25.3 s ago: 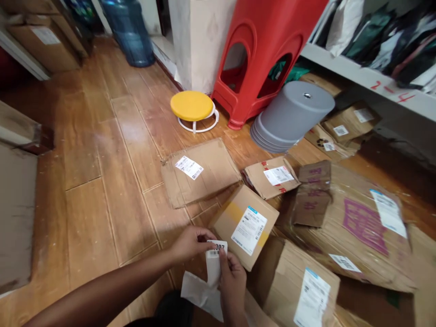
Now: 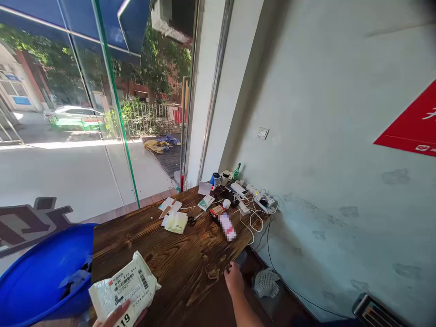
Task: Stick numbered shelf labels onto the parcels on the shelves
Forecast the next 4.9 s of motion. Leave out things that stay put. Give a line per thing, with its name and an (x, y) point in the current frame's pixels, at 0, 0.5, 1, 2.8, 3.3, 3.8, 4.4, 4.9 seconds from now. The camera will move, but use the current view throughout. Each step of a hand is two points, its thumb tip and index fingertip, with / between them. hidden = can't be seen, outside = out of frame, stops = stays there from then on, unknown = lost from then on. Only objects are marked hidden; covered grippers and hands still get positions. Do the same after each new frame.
smartphone in a brown case: (227, 227) (229, 219) (239, 201) outside outside hidden hidden hidden
small white parcel labeled 4019: hidden hidden (196, 262) hidden outside hidden hidden hidden

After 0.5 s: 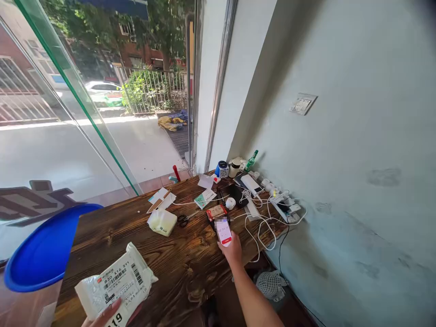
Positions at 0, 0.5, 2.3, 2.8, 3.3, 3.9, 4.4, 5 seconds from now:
smartphone in a brown case: (223, 232) (232, 227) hidden hidden hidden hidden hidden hidden
right hand: (221, 241)/(230, 231) (233, 241)/(218, 229) outside outside outside unknown

